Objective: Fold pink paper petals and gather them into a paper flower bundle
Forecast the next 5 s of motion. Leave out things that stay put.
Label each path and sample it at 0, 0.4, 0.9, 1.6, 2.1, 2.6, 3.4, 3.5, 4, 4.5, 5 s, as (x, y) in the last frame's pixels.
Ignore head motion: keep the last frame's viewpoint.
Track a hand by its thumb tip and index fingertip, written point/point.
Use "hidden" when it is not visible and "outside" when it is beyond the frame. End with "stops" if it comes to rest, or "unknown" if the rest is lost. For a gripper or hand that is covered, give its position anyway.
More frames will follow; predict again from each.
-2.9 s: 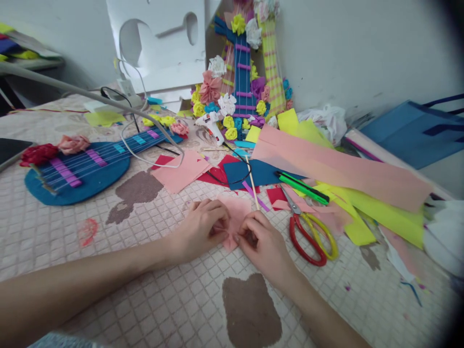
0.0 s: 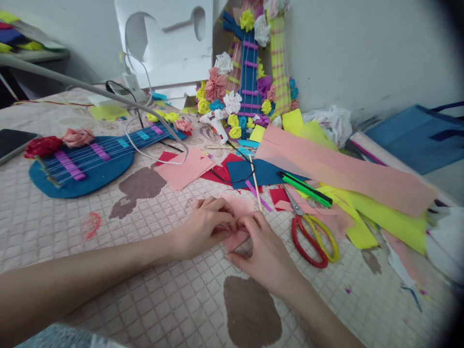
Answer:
left hand: (228, 231)/(234, 234) (224, 240)/(234, 226) (222, 234)/(220, 235) (223, 230)/(224, 231) (224, 230)/(224, 231) (225, 229)/(228, 233) (223, 236)/(227, 232) (226, 237)/(227, 232) (222, 236)/(228, 232) (224, 236)/(228, 232) (223, 230)/(227, 228)
right hand: (233, 252)/(237, 231) (249, 246)/(244, 245) (246, 241)/(244, 243) (242, 233)/(241, 239) (240, 233)/(240, 236) (241, 234)/(238, 236) (233, 252)/(239, 238) (235, 240)/(239, 239) (236, 240)/(238, 237) (236, 241)/(239, 237) (233, 242)/(238, 235)

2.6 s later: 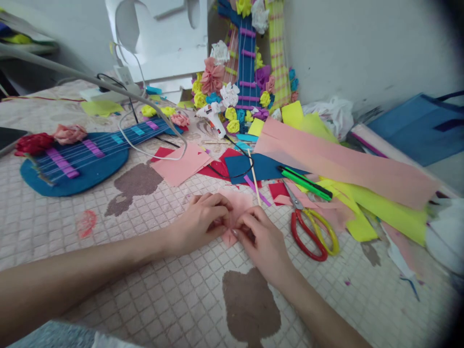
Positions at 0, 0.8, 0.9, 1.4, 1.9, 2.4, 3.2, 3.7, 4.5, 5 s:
right hand: (240, 229)/(237, 231) (232, 247)/(238, 234) (233, 236)/(238, 234) (234, 236)/(237, 232) (235, 236)/(238, 232) (232, 238)/(237, 230) (234, 238)/(238, 233) (239, 228)/(238, 226) stops

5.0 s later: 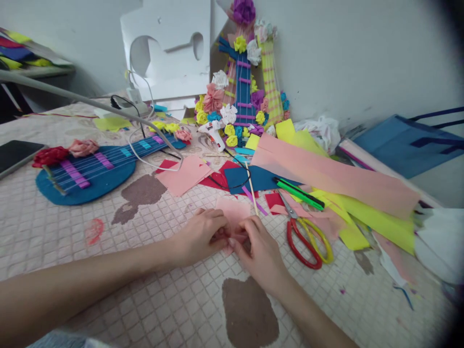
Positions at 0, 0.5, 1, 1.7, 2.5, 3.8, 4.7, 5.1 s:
small folded pink crepe paper petal: (232, 221) (235, 224) (233, 220) (237, 223) (231, 225) (224, 233) (237, 227) (231, 232)
left hand: (225, 241)/(226, 238) (215, 230)/(222, 232) (231, 250)/(232, 252) (226, 248)/(230, 247) (215, 218)/(218, 215) (215, 217)/(214, 213) (221, 236)/(224, 239) (213, 240)/(222, 234)
right hand: (236, 239)/(236, 236) (231, 247)/(237, 237) (232, 248)/(236, 237) (250, 237)/(252, 230) (245, 214)/(237, 210) (244, 229)/(236, 219) (253, 243)/(244, 233) (253, 253)/(244, 250)

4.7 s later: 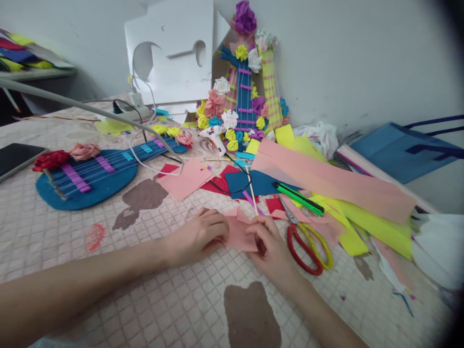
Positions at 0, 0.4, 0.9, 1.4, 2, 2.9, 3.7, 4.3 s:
right hand: (254, 249)/(246, 239) (254, 259)/(245, 255) (241, 248)/(242, 251) (243, 242)/(243, 248) (240, 240)/(239, 244) (241, 240)/(240, 238) (241, 237)/(240, 241) (240, 240)/(240, 243)

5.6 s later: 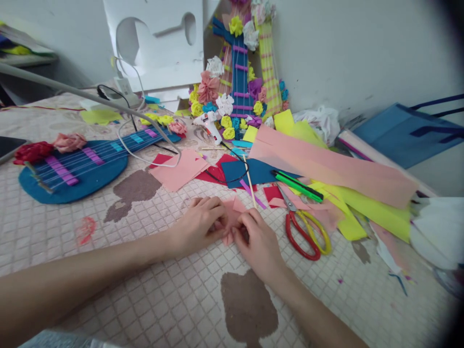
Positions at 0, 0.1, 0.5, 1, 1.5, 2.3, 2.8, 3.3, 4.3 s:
left hand: (225, 229)/(222, 227) (226, 230)/(222, 227) (224, 229)/(223, 228) (226, 235)/(225, 227) (225, 237)/(224, 227) (224, 235)/(224, 227) (228, 239)/(225, 226) (228, 235)/(225, 227) (226, 240)/(225, 226)
right hand: (238, 228)/(237, 231) (238, 228)/(237, 231) (237, 228)/(236, 229) (235, 236)/(234, 232) (238, 235)/(235, 225) (237, 229)/(237, 229) (237, 228)/(236, 227) (237, 229)/(236, 228) (251, 226)/(248, 220)

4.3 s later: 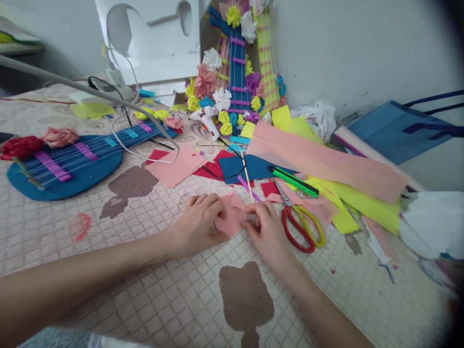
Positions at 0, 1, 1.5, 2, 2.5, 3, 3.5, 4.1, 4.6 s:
left hand: (224, 235)/(222, 222) (220, 227)/(218, 217) (218, 221)/(217, 219) (217, 218)/(214, 218) (219, 218)/(216, 218) (219, 220)/(216, 217) (219, 221)/(217, 217) (205, 200)/(208, 199) (215, 220)/(220, 222)
right hand: (249, 221)/(246, 215) (227, 232)/(229, 231) (227, 238)/(228, 231) (235, 234)/(230, 230) (229, 235)/(227, 231) (238, 231)/(230, 228) (227, 232)/(228, 225) (227, 233)/(227, 225) (243, 229)/(239, 225)

